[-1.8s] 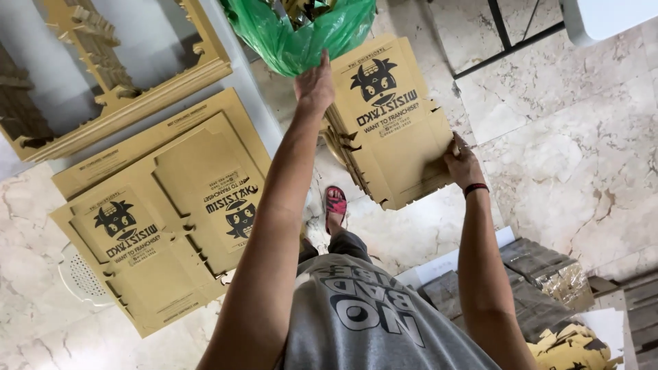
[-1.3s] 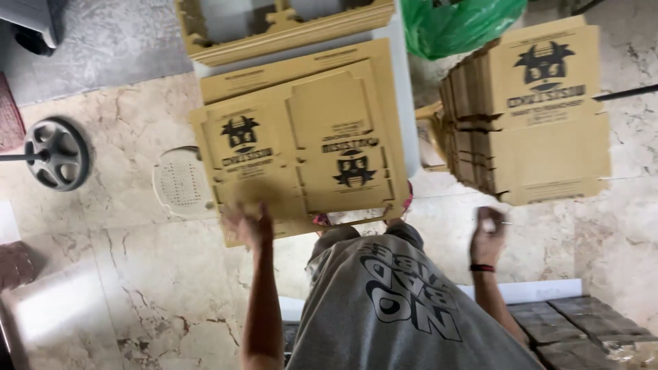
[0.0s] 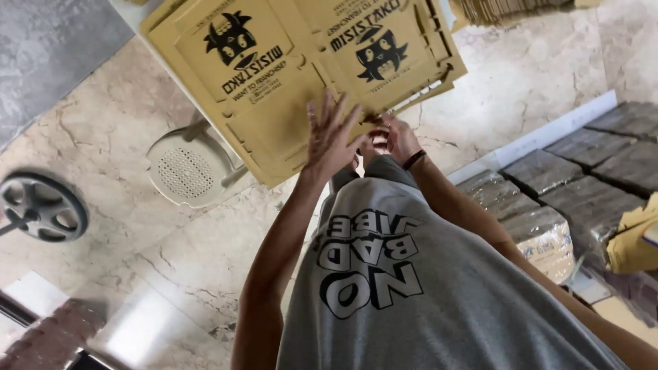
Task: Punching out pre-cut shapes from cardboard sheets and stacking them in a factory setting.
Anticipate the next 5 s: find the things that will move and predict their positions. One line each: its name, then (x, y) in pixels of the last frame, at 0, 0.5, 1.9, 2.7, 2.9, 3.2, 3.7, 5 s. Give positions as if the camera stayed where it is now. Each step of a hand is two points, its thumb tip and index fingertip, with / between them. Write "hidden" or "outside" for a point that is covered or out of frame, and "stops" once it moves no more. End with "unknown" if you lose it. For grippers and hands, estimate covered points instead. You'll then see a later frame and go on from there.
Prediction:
die-cut cardboard sheet frames: (306, 60) (314, 57) (312, 55) (306, 55) (305, 66) (305, 63) (305, 66) (308, 88)
left hand: (365, 132)/(359, 104) (393, 129)/(390, 119) (388, 113)/(392, 103) (286, 140)/(252, 130) (259, 180)/(253, 171) (267, 192)/(261, 181) (274, 195)/(256, 186) (317, 125)/(335, 97)
right hand: (383, 109)/(371, 119) (439, 90)/(412, 91) (432, 98)/(412, 105) (429, 80)/(437, 85) (434, 83)/(439, 87) (442, 71)/(443, 75) (459, 58)/(462, 63) (340, 141)/(338, 145)

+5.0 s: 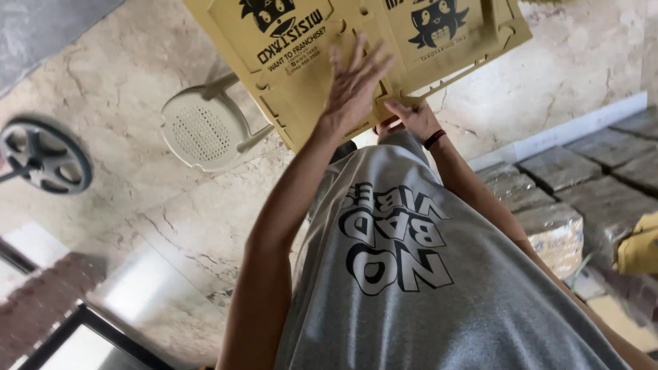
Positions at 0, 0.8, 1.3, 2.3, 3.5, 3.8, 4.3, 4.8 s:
die-cut cardboard sheet frames: (360, 36) (340, 43) (334, 38) (350, 43) (294, 83) (275, 85) (281, 79) (296, 73)
left hand: (358, 83)/(385, 52) (375, 85)/(375, 90) (357, 85)/(376, 39) (340, 106)/(340, 56) (289, 119)/(327, 103) (295, 120)/(330, 96) (293, 120)/(337, 106) (321, 134)/(345, 97)
right hand: (386, 101)/(380, 107) (378, 99)/(387, 102) (383, 100)/(377, 103) (369, 101)/(370, 112) (293, 150)/(294, 160) (295, 152)/(293, 167) (306, 150)/(291, 159) (321, 149)/(308, 161)

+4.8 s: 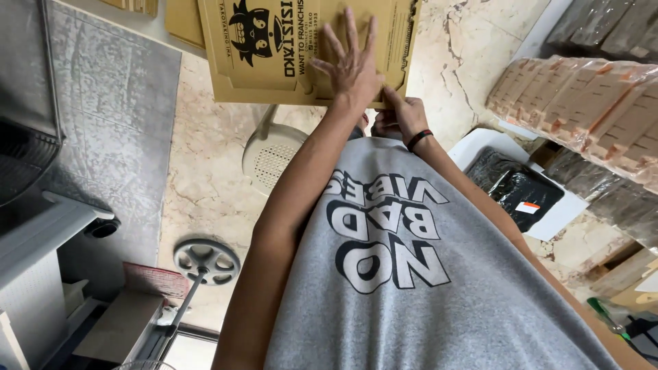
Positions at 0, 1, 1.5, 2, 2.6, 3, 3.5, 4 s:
die-cut cardboard sheet frames: (314, 39) (310, 42) outside outside outside outside outside outside
left hand: (374, 78)/(372, 21) (373, 82)/(360, 16) (414, 70)/(397, 54) (398, 68)/(382, 50) (381, 68)/(381, 94) (382, 79)/(378, 91) (341, 41)/(349, 82) outside/(80, 17)
right hand: (385, 87)/(380, 110) (391, 89)/(386, 114) (382, 106)/(378, 123) (476, 2)/outside outside outside outside unknown

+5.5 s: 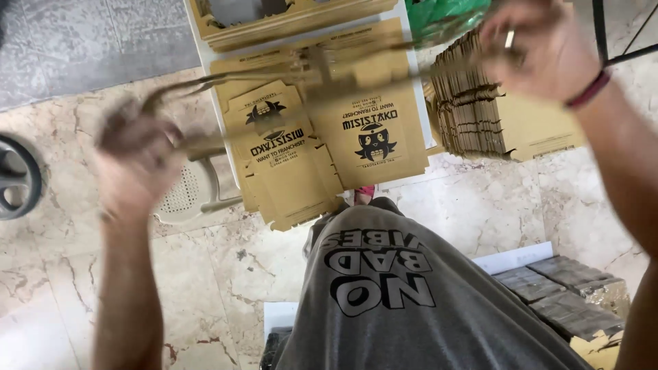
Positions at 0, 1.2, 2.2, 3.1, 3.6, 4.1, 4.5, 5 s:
die-cut cardboard sheet frames: (324, 82) (328, 132) stops
left hand: (199, 133)/(168, 115) (247, 169)/(248, 136) (247, 168)/(248, 151) (245, 175)/(249, 154) stops
right hand: (468, 70)/(469, 69) (417, 118)/(402, 92) (416, 109)/(409, 90) (425, 123)/(412, 104) (422, 125)/(413, 109) (425, 120)/(413, 106) (417, 110)/(421, 86) (418, 116)/(405, 97)

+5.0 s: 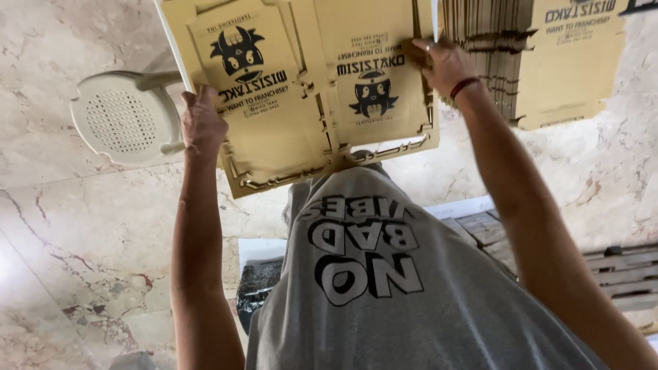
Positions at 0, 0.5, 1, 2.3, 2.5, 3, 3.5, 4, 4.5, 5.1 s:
die-cut cardboard sheet frames: (311, 80) (313, 78) (312, 75) (315, 86) (317, 75) (316, 71) (336, 68) (332, 66) (332, 62) (343, 64)
left hand: (212, 123)/(216, 96) (215, 121)/(217, 94) (210, 115)/(220, 94) (190, 115)/(203, 79) (206, 114)/(223, 84) (203, 116)/(215, 85) (205, 96)/(212, 80) (241, 106)/(247, 80) (251, 119)/(248, 76) (233, 91)/(241, 90)
right hand: (427, 68)/(416, 40) (433, 69)/(418, 39) (437, 69)/(418, 39) (432, 65)/(421, 44) (438, 63)/(422, 41) (444, 53)/(432, 33) (470, 46)/(451, 25) (457, 56)/(441, 33) stops

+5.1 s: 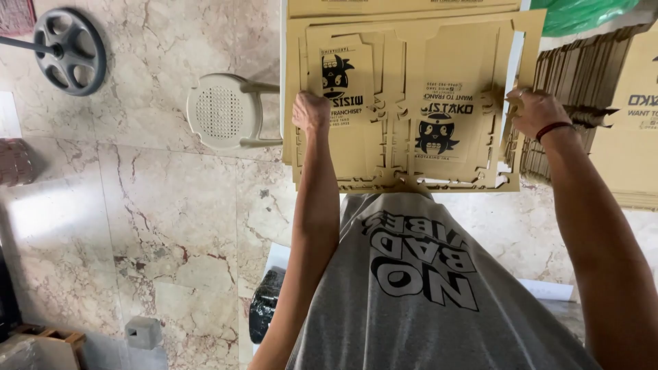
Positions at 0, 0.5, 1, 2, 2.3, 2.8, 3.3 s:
die-cut cardboard sheet frames: (409, 103) (405, 101) (397, 106) (411, 120) (417, 121) (419, 116) (422, 107)
left hand: (311, 105)/(318, 106) (328, 101)/(305, 79) (309, 123)/(316, 103) (311, 138)/(326, 116) (312, 119)/(320, 91) (309, 122)/(322, 111) (329, 132)/(333, 110)
right hand: (517, 119)/(508, 98) (514, 122)/(510, 100) (528, 127)/(511, 101) (539, 131)/(516, 108) (544, 136)/(523, 113) (550, 121)/(526, 100) (539, 128)/(522, 105)

